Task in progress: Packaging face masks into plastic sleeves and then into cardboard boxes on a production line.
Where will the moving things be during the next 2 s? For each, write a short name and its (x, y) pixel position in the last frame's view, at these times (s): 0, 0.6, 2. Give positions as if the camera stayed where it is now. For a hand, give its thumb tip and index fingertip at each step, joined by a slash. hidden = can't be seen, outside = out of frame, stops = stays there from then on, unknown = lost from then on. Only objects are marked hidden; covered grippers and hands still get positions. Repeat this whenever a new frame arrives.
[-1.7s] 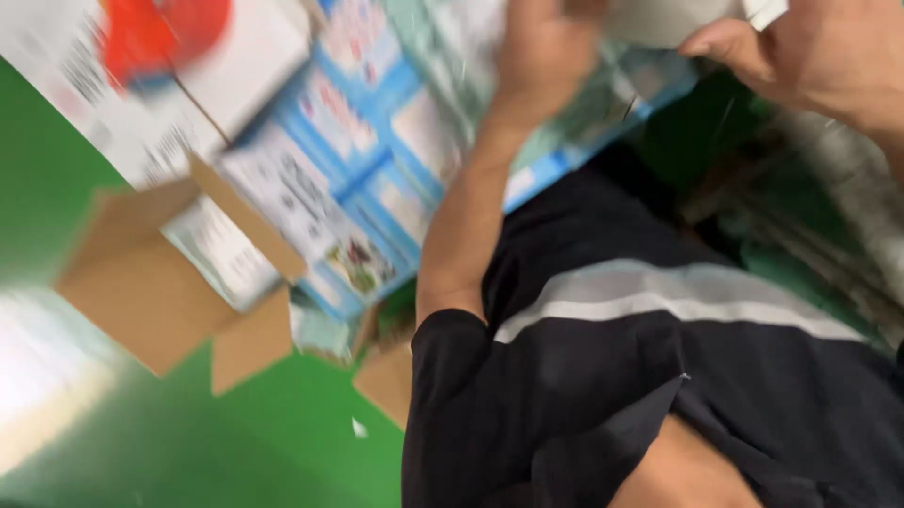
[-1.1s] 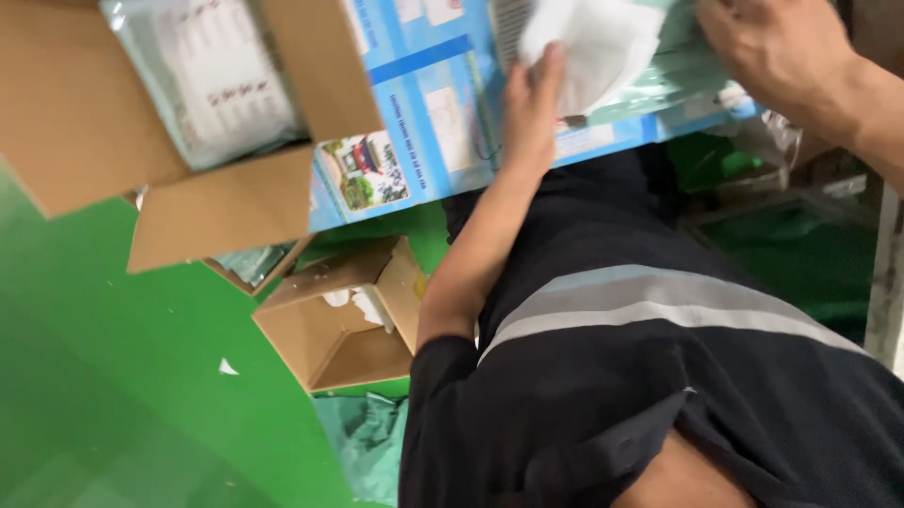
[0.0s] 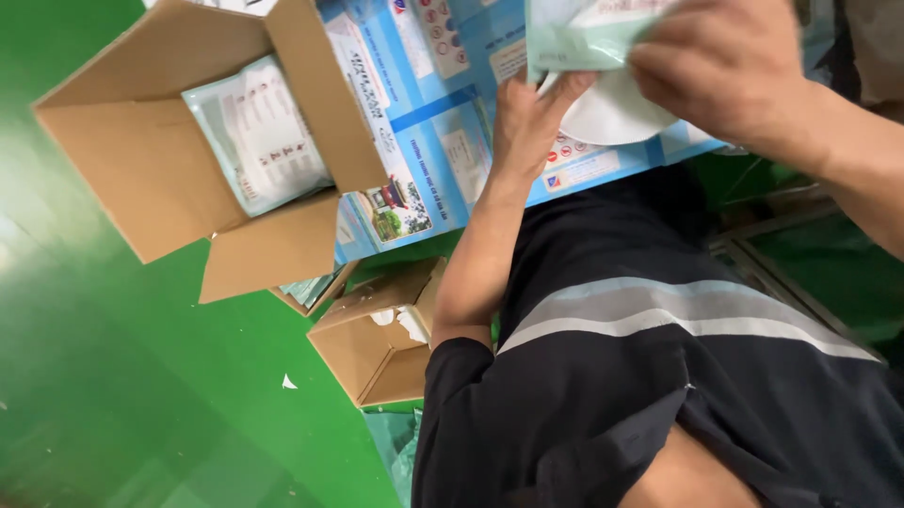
stack of white face masks: (614, 92) (640, 45) hidden
green printed plastic sleeve: (614, 21) outside (643, 165)
left hand: (592, 75)/(582, 51) (608, 87)/(605, 84) (651, 106)/(644, 90)
right hand: (639, 64)/(651, 50) outside (726, 76)/(728, 77)

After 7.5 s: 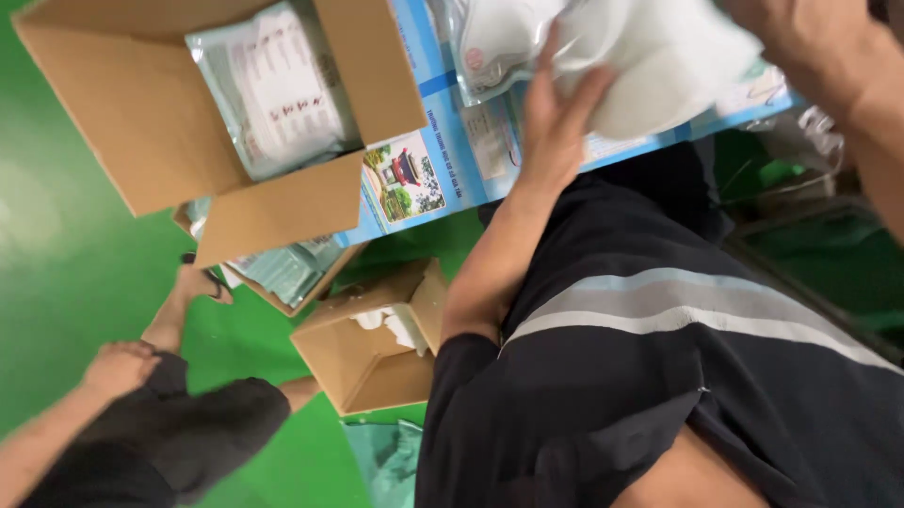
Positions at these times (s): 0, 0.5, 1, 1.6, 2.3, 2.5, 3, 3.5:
stack of white face masks: (657, 59) (672, 59) (665, 79) (681, 17) (775, 17) (731, 34) hidden hidden
green printed plastic sleeve: hidden hidden (711, 13) outside (755, 19) (721, 32) (661, 96) (685, 107)
left hand: (598, 77)/(567, 22) (652, 38)/(632, 19) (654, 66)/(644, 40) (656, 56)/(652, 75) (577, 40)/(655, 25) (619, 62)/(626, 37) (631, 107)/(598, 52) (635, 101)/(625, 88)

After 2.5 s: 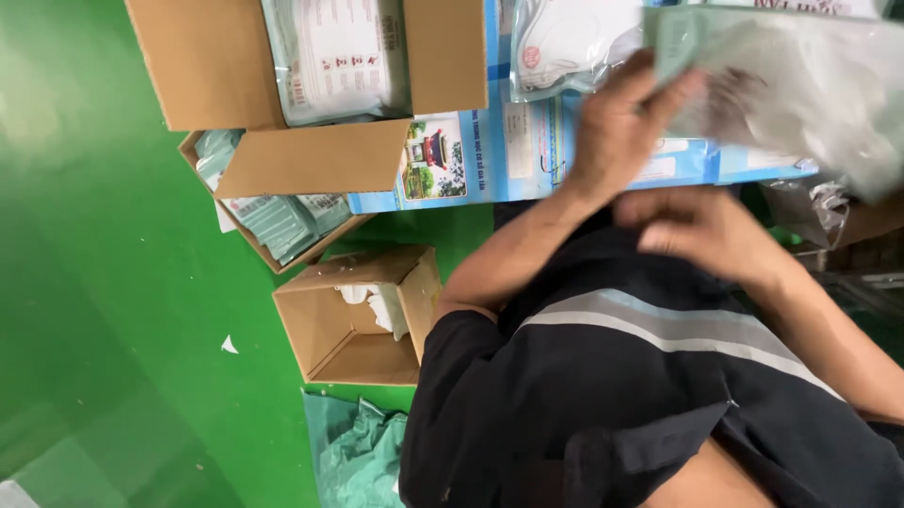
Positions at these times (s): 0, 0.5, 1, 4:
green printed plastic sleeve: (784, 92) (716, 144) (735, 159) outside
left hand: (688, 100)/(697, 77) (705, 147)/(689, 86) (702, 142)/(697, 127) unknown
right hand: (652, 237)/(650, 202) (757, 147)/(776, 141) (732, 163)/(756, 140) unknown

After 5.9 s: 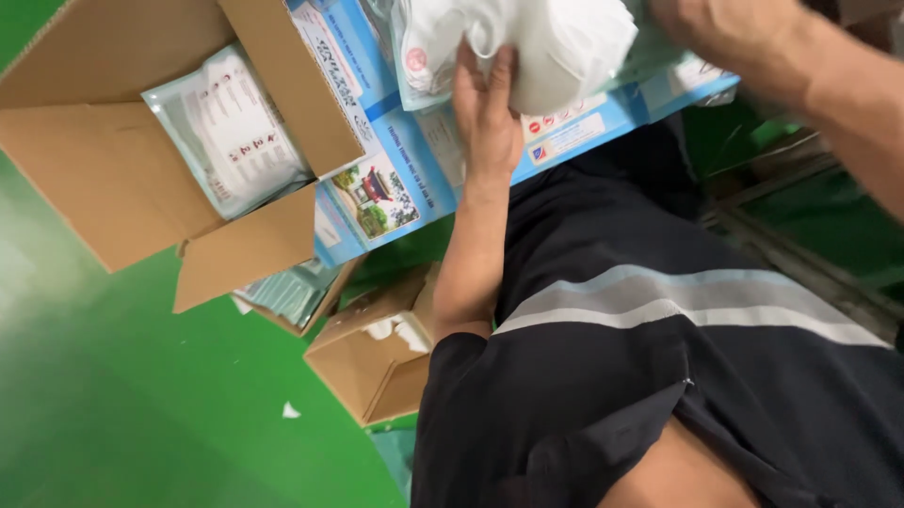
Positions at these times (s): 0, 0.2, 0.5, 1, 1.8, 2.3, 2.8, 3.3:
stack of white face masks: (558, 45) (564, 52) (607, 36) (588, 40) outside hidden hidden hidden
green printed plastic sleeve: hidden hidden hidden outside outside (712, 31) (665, 97) (666, 107)
left hand: (500, 57)/(495, 15) (498, 51)/(525, 20) (553, 42)/outside (557, 17)/outside (547, 22)/outside (647, 57)/(651, 28) (627, 105)/(624, 80) (603, 115)/(599, 105)

